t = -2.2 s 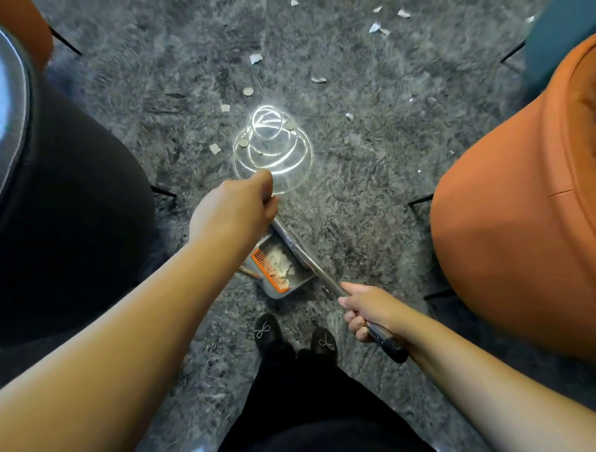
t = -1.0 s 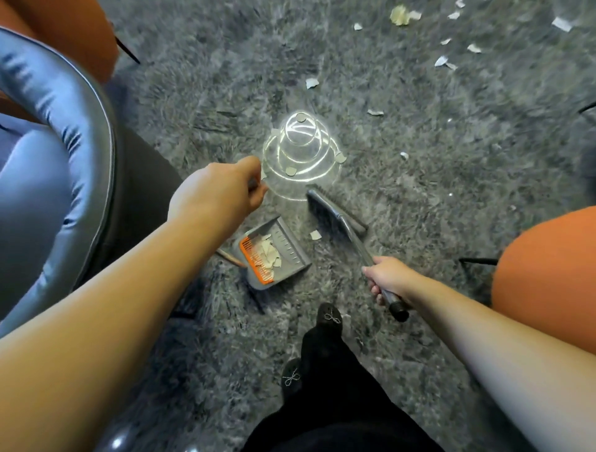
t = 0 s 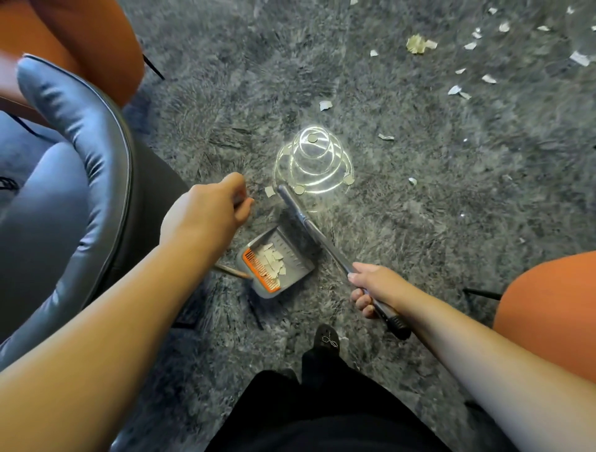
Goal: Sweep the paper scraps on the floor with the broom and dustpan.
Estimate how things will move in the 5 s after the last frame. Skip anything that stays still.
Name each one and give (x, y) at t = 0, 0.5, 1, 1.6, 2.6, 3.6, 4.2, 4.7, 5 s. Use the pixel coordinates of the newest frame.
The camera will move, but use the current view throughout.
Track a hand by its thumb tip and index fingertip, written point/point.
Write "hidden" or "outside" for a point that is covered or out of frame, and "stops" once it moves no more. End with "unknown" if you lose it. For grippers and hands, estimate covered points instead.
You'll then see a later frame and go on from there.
grey broom with metal handle: (321, 240) (332, 185) (307, 140) (273, 152) (391, 115) (405, 111) (484, 106) (448, 100) (448, 89)
grey dustpan with orange comb: (275, 262) (253, 182) (226, 146) (227, 121) (334, 74) (358, 54) (442, 44) (457, 41) (441, 33)
left hand: (248, 194)/(235, 197) (226, 120)/(214, 122) (205, 83)/(192, 86) (207, 66)/(196, 68) (340, 24)/(329, 23) (368, 6)/(358, 4) outside outside outside
right hand: (348, 276)/(350, 261) (348, 217)/(354, 203) (324, 169)/(328, 164) (301, 167)/(298, 167) (405, 138)/(403, 141) (406, 139)/(415, 139) (485, 128)/(485, 135) (469, 117)/(463, 120) (465, 104)/(460, 108)

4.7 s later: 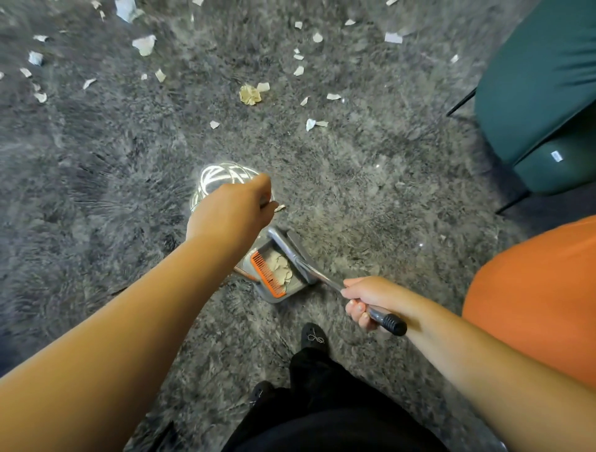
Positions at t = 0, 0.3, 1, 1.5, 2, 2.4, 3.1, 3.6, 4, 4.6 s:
grey broom with metal handle: (312, 270) (304, 267) (175, 266) (127, 281) (69, 335) (91, 272) (134, 178) (85, 194) (125, 178) (235, 176)
grey dustpan with orange comb: (279, 268) (256, 277) (39, 353) outside outside outside (13, 203) (2, 197) (6, 174) (128, 148)
left hand: (272, 199)/(257, 200) (212, 218)/(198, 222) outside outside outside outside outside outside outside (132, 85)/(123, 82)
right hand: (344, 294)/(339, 280) (331, 293)/(328, 275) (201, 282)/(205, 268) (157, 298)/(148, 302) (98, 337)/(111, 331) (121, 287)/(134, 269) (149, 187)/(157, 189) (108, 194)/(124, 199) (142, 196)/(158, 188) (243, 201)/(253, 194)

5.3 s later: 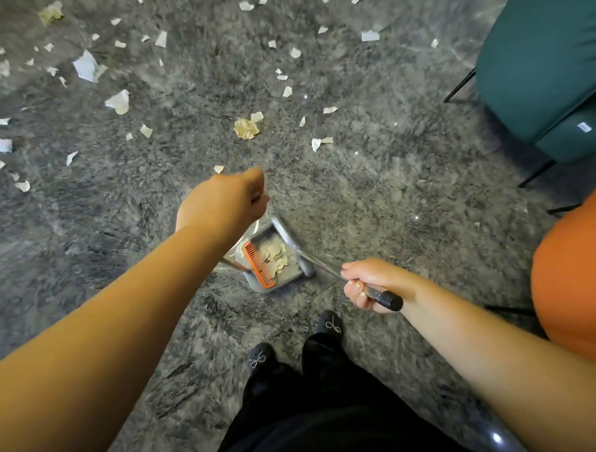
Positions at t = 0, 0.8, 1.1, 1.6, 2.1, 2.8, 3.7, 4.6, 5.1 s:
grey broom with metal handle: (312, 259) (327, 292) (355, 341) outside outside outside outside outside outside
grey dustpan with orange comb: (274, 258) (242, 309) (275, 357) outside outside outside outside outside outside
left hand: (263, 193)/(251, 192) (237, 245)/(223, 240) (284, 299)/(274, 288) (457, 449)/(448, 425) outside outside outside outside outside
right hand: (343, 276)/(339, 271) (334, 366)/(347, 326) (345, 428)/(364, 383) outside outside outside outside outside outside

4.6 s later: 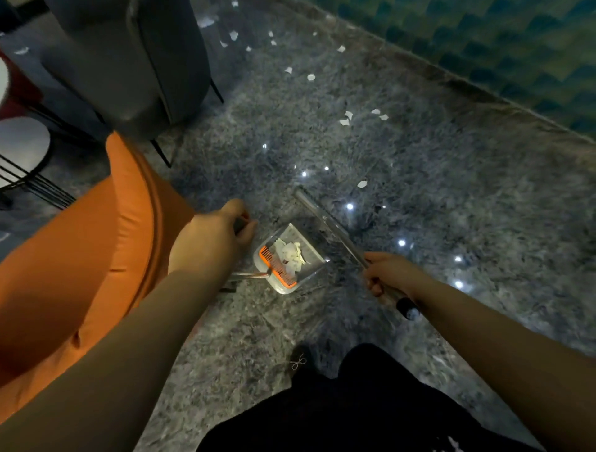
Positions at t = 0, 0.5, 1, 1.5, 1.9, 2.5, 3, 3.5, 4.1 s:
grey broom with metal handle: (339, 233) (356, 156) (392, 105) (405, 90) (396, 97) (391, 77) (417, 35) (421, 2) outside
grey dustpan with orange comb: (290, 258) (305, 159) (344, 96) (358, 76) (366, 65) (380, 57) (385, 15) outside outside
left hand: (255, 217)/(240, 216) (283, 123)/(271, 122) (330, 63)/(321, 63) (363, 46)/(355, 45) (365, 41)/(356, 41) (365, 25)/(358, 25) outside outside outside
right hand: (365, 277)/(352, 258) (381, 188)/(371, 178) (411, 133)/(404, 131) (417, 111)/(412, 114) (408, 119)/(406, 112) (421, 89)/(410, 89) (437, 52)/(431, 48) (435, 16)/(435, 9) (436, 6)/outside

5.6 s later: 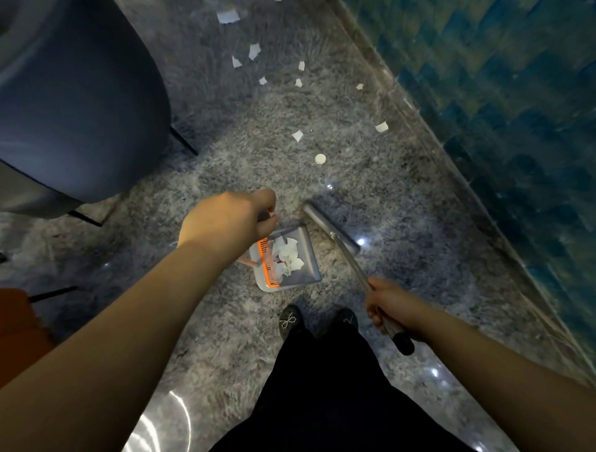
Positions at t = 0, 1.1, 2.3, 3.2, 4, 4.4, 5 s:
grey broom with metal handle: (345, 252) (346, 221) (343, 77) (302, 60) (247, 91) (271, 60) (398, 13)
grey dustpan with orange comb: (285, 258) (278, 242) (299, 42) (253, 48) (202, 57) (224, 31) outside
left hand: (276, 215)/(264, 209) (255, 187)/(240, 185) outside (213, 1)/(201, 1) (174, 3)/(162, 7) outside outside
right hand: (365, 305)/(356, 295) (369, 271)/(359, 260) (367, 101)/(357, 108) (329, 85)/(320, 85) (280, 101)/(278, 106) (304, 84)/(295, 86) (428, 33)/(422, 38)

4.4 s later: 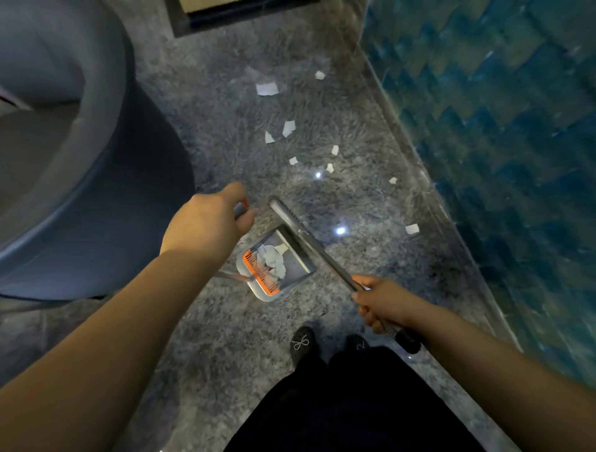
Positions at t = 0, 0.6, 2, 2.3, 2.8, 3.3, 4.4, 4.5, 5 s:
grey broom with metal handle: (319, 249) (469, 209) (497, 201) (503, 169) (477, 145) (434, 137) (396, 60) (389, 60) (361, 69)
grey dustpan with orange comb: (275, 264) (443, 201) (491, 188) (479, 155) (443, 120) (425, 104) (355, 44) (355, 40) (347, 37)
left hand: (256, 207)/(242, 210) (440, 150)/(426, 145) (480, 136)/(464, 132) (465, 108)/(456, 101) (443, 60)/(433, 56) (421, 46)/(414, 43) (328, 0)/outside outside outside
right hand: (355, 293)/(343, 283) (506, 252)/(494, 243) (543, 233)/(523, 226) (540, 199)/(527, 192) (497, 165)/(483, 165) (480, 163)/(464, 159) (422, 76)/(424, 77) (418, 79)/(419, 78) (395, 82)/(395, 73)

